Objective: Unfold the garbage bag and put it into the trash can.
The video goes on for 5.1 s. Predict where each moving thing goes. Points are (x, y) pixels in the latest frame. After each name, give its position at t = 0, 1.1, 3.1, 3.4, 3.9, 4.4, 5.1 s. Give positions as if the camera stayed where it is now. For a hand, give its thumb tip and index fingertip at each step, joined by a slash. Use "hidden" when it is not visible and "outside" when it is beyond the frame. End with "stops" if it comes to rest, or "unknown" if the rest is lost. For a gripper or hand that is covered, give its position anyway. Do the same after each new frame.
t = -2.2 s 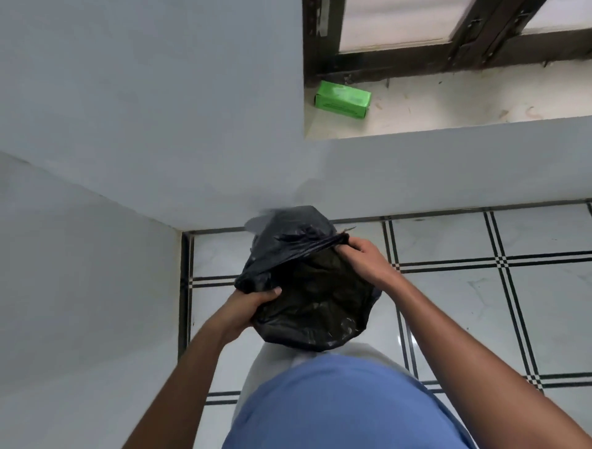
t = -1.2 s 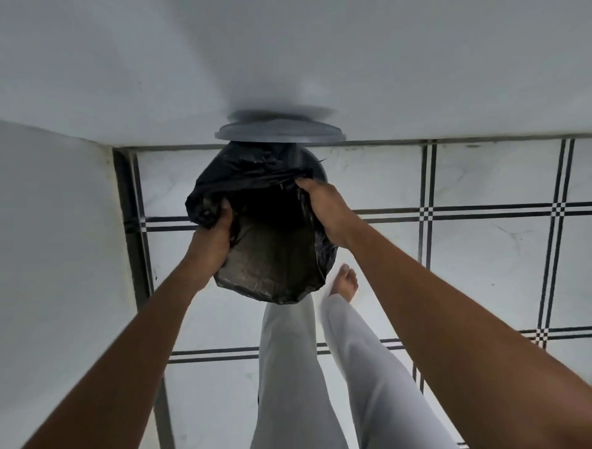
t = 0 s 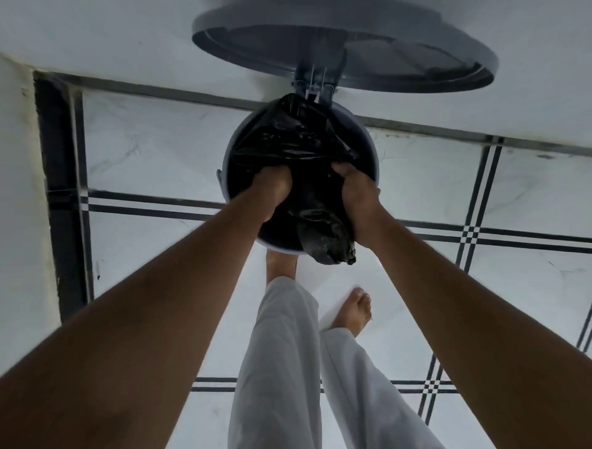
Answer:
black garbage bag: (303, 176) (295, 171) (308, 152) (307, 142) (308, 142) (304, 172) (305, 177)
left hand: (277, 177)/(277, 184) (182, 155)/(184, 151) (223, 115)/(228, 121) (227, 80)/(243, 90) (229, 76)/(244, 91) (234, 149)/(236, 183) (244, 238)/(225, 239)
right hand: (332, 172)/(328, 177) (363, 190)/(352, 187) (425, 119)/(410, 118) (420, 107)/(391, 104) (404, 120)/(387, 118) (381, 187)/(377, 182) (371, 223)/(370, 234)

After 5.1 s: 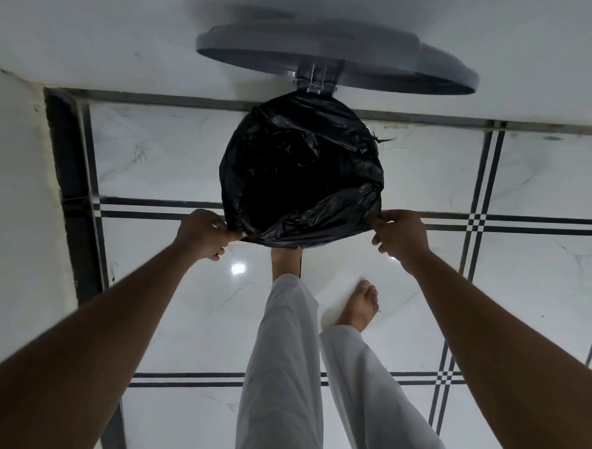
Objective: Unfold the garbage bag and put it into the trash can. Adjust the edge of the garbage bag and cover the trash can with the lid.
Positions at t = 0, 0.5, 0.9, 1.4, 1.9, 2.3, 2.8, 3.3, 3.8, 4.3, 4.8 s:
black garbage bag: (302, 171) (299, 170) (301, 170) (303, 170) (302, 168) (302, 168) (292, 164) (294, 164) (294, 164) (309, 169) (300, 168)
left hand: (246, 234)/(228, 236) (235, 219)/(232, 226) (226, 165)/(231, 173) (235, 125)/(249, 148) (261, 207)/(256, 191) (299, 200)/(288, 177) (320, 201)/(296, 183) (308, 179)/(298, 174) (312, 178)/(295, 165) (265, 111)/(252, 100) (278, 94)/(274, 108)
right hand: (369, 213)/(369, 225) (365, 218)/(370, 210) (393, 170)/(375, 175) (377, 135)/(370, 141) (343, 189)/(390, 141) (360, 152)/(404, 146) (368, 156)/(368, 162) (377, 153)/(366, 168) (390, 147)/(371, 161) (372, 129)/(359, 141) (374, 114)/(371, 124)

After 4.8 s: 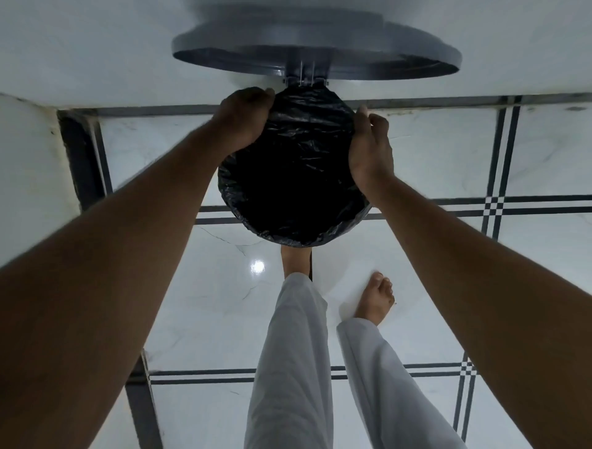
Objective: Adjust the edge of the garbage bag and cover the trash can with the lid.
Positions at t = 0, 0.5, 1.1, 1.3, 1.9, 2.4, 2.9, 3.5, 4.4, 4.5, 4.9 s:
left hand: (266, 96)/(265, 110) (262, 83)/(265, 113) (222, 191)/(246, 191) (211, 187)/(240, 192) (225, 171)/(237, 174) (220, 181)/(232, 191) (237, 165)/(217, 147) (285, 151)/(226, 98) (205, 141)/(220, 156) (195, 151)/(196, 169) (198, 192)/(213, 205)
right hand: (364, 106)/(365, 116) (376, 127)/(366, 136) (373, 199)/(358, 200) (376, 191)/(358, 190) (372, 175)/(354, 182) (378, 159)/(358, 163) (359, 149)/(382, 143) (315, 145)/(343, 108) (356, 143)/(379, 147) (360, 151)/(377, 164) (368, 174)/(362, 193)

